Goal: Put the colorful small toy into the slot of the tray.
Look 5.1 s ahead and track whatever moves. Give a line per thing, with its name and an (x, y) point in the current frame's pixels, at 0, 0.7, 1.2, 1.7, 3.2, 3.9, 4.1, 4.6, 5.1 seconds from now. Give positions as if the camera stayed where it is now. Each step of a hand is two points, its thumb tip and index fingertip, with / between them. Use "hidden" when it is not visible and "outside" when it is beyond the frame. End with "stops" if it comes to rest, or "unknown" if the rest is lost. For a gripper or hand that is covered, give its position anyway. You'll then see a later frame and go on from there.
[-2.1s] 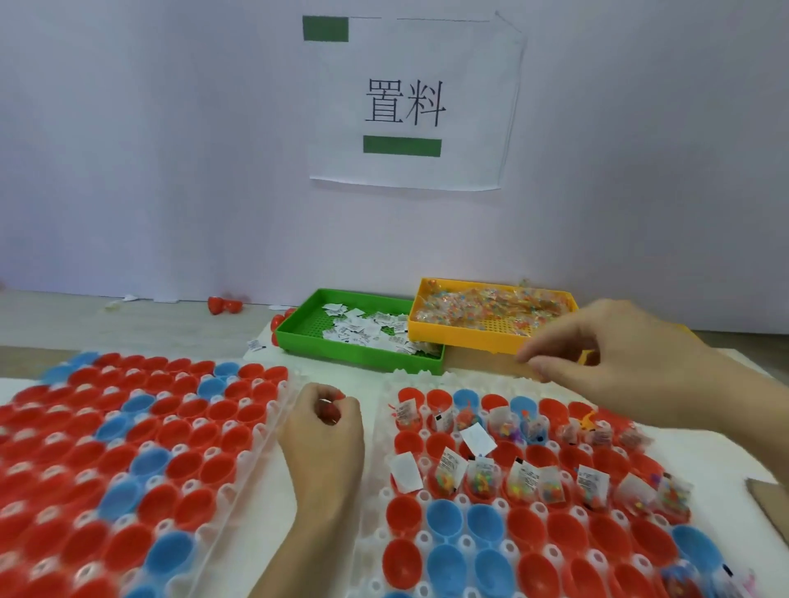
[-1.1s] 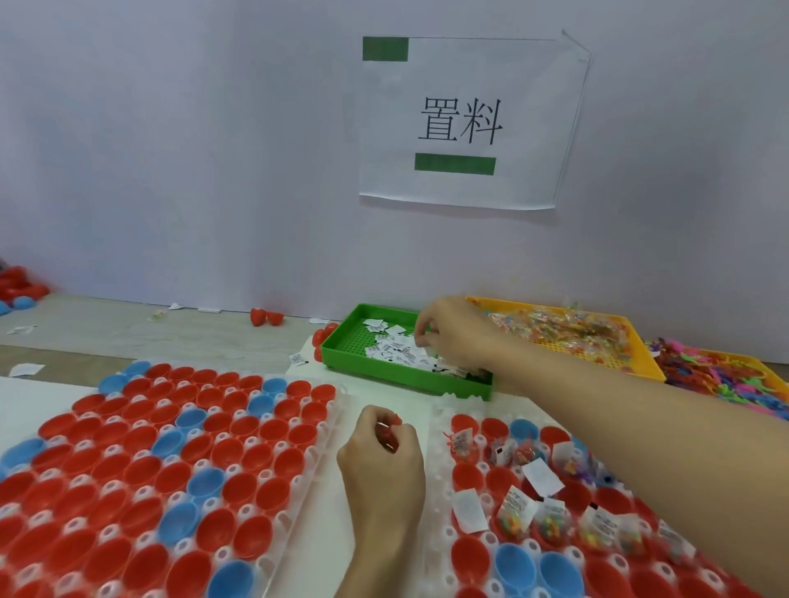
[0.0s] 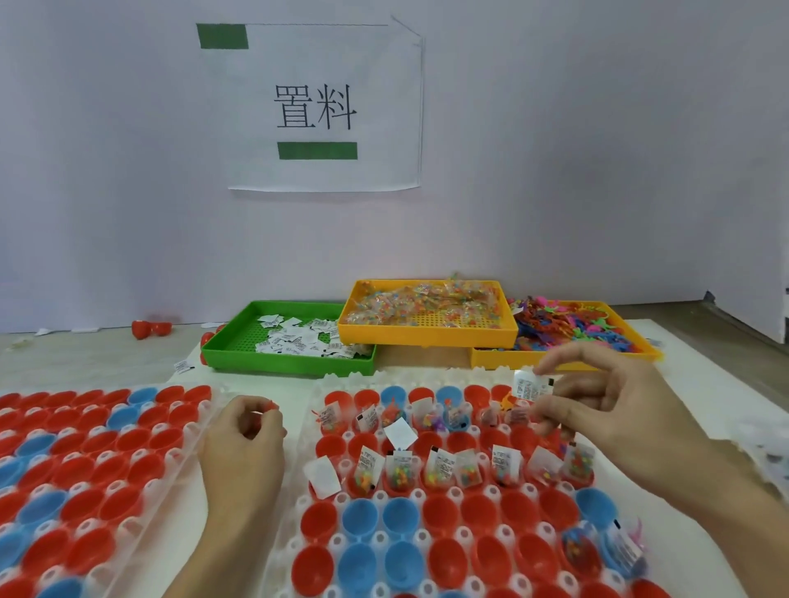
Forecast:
white printed sachet: (531, 386) (576, 405) (575, 464) (586, 509) (579, 552) stops
small red-orange toy: (254, 423) hidden hidden hidden hidden (472, 468) (479, 482) (468, 455) (478, 444)
left hand: (271, 412)/(283, 406) (273, 410)/(284, 403) (273, 409)/(283, 400) (275, 411)/(286, 403) (274, 410)/(287, 401) (485, 502)/(487, 463) (503, 518)/(489, 470) (470, 480)/(474, 446) (466, 450)/(487, 435)
right hand: (530, 403)/(529, 375) (581, 415)/(577, 428) (570, 471)/(571, 472) (586, 503)/(581, 509) (566, 562)/(565, 542) (481, 463)/(472, 424) (473, 459)/(469, 457) (478, 443)/(474, 446) (488, 437)/(482, 439)

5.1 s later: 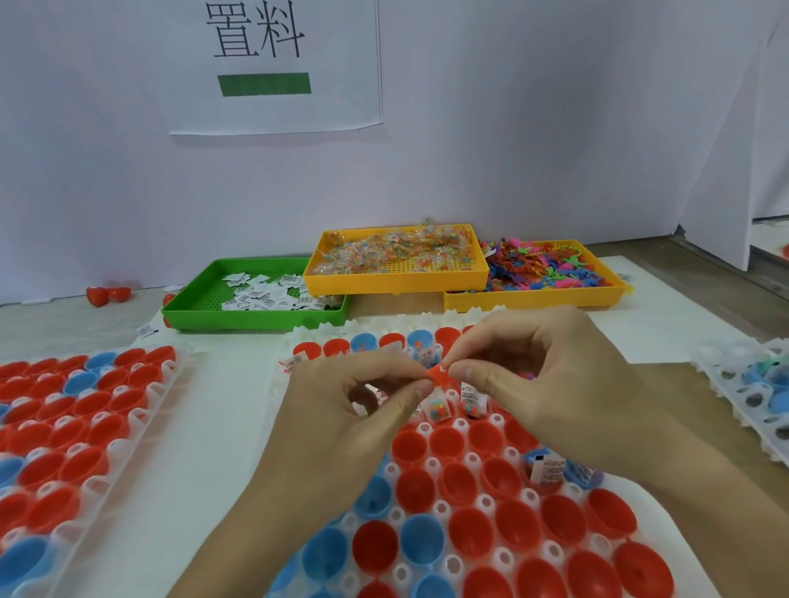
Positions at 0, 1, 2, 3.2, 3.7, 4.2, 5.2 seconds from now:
small red-orange toy: (439, 376) (501, 469) stops
white printed sachet: (371, 377) (371, 377) hidden (363, 355) stops
left hand: (429, 383)/(447, 366) (327, 371)/(357, 370) (386, 380)/(375, 369) (364, 347)/(366, 341) (368, 353)/(380, 340) (372, 356)/(375, 340) (221, 358)/(254, 350)
right hand: (449, 369)/(442, 371) (473, 442)/(483, 456) (469, 391)/(468, 400) (471, 392)/(468, 397) (473, 385)/(467, 392) (468, 380)/(470, 390) (583, 294)/(571, 272)

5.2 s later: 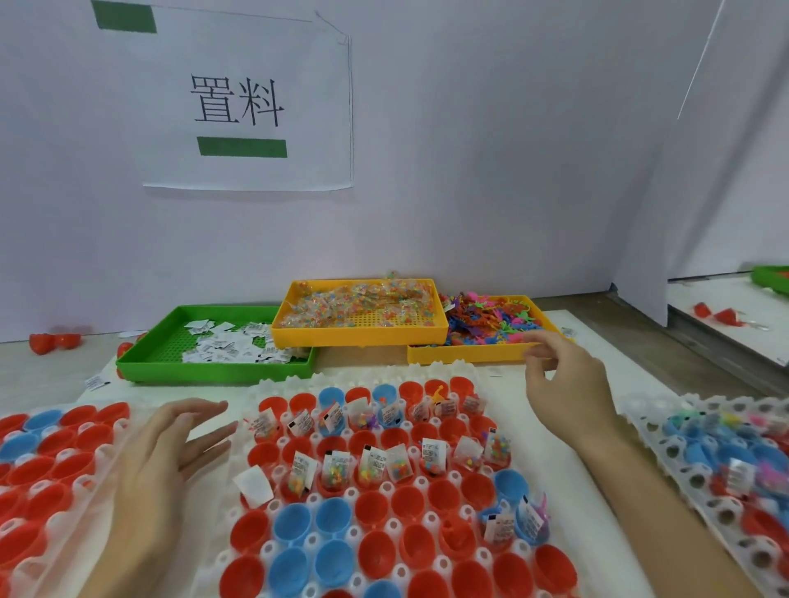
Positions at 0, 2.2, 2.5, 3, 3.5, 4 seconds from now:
left hand: (182, 417)/(217, 408) (190, 411)/(231, 413) (195, 412)/(233, 414) (199, 410)/(233, 415) (194, 413)/(225, 416) (191, 410)/(218, 405)
right hand: (531, 353)/(520, 332) (399, 532)/(396, 519) (395, 520)/(395, 495) (419, 329)/(404, 320) (406, 302)/(421, 322) (435, 312)/(436, 292)

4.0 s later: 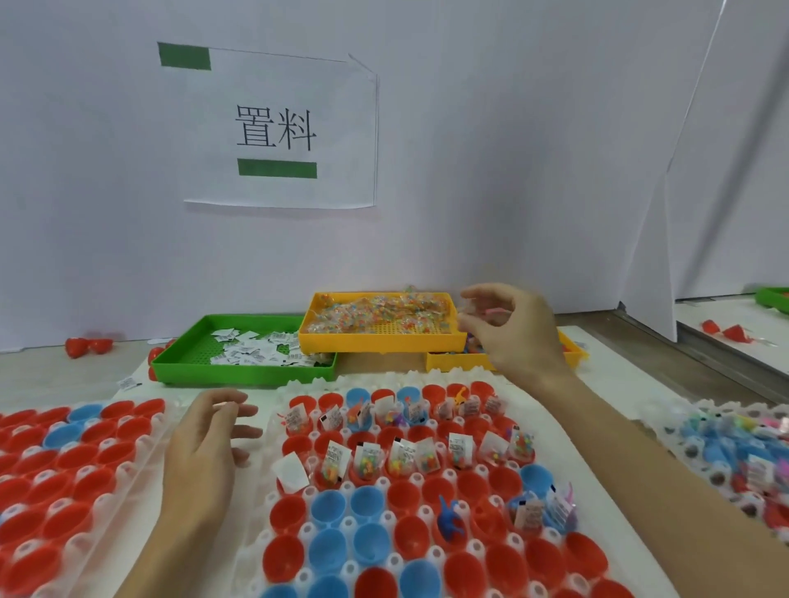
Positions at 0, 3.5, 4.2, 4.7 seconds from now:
clear bag of colorful beads: (469, 308) (487, 517) stops
left hand: (228, 404)/(254, 399) (240, 409)/(258, 399) (248, 411)/(269, 406) (243, 395)/(250, 379)
right hand: (459, 315)/(459, 296) (456, 468)/(448, 475) (397, 325)/(397, 320) (413, 299)/(407, 295)

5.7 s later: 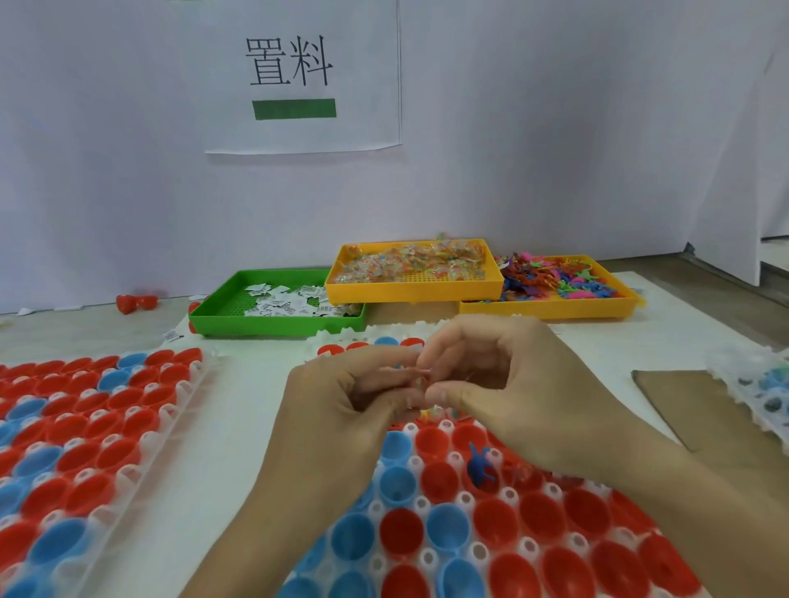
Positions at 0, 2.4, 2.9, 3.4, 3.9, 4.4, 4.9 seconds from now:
clear bag of colorful beads: (423, 390) (484, 463) (486, 471) (488, 478) stops
left hand: (415, 394)/(441, 356) (408, 381)/(401, 367) (395, 377)/(398, 369) (297, 293)/(306, 284) (304, 305)/(320, 304) (309, 294)/(309, 298) (293, 272)/(293, 273)
right hand: (420, 394)/(419, 372) (470, 422)/(454, 424) unknown

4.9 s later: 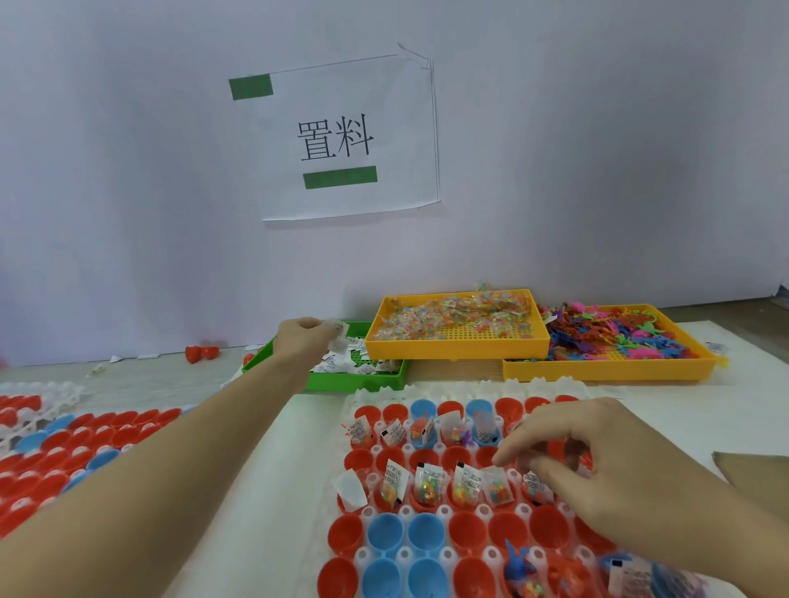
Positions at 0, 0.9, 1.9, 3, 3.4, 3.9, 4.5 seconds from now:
white printed sachet: (338, 335) (321, 337) (330, 303) (468, 442) (507, 498) (518, 550) (521, 575)
white printed sachet: hidden (323, 342) (334, 308) (498, 467) (601, 518) (578, 549) (573, 563)
left hand: (336, 328)/(335, 330) (321, 327)/(314, 331) (332, 296)/(337, 299) (486, 451)/(497, 448) (513, 492)/(529, 502) (534, 539)/(532, 565) (548, 575)/(544, 577)
right hand: (512, 452)/(479, 458) (510, 454)/(481, 465) (525, 417)/(503, 425) (503, 449)/(505, 457) (596, 502)/(586, 501) (569, 529)/(566, 526) (563, 545)/(564, 544)

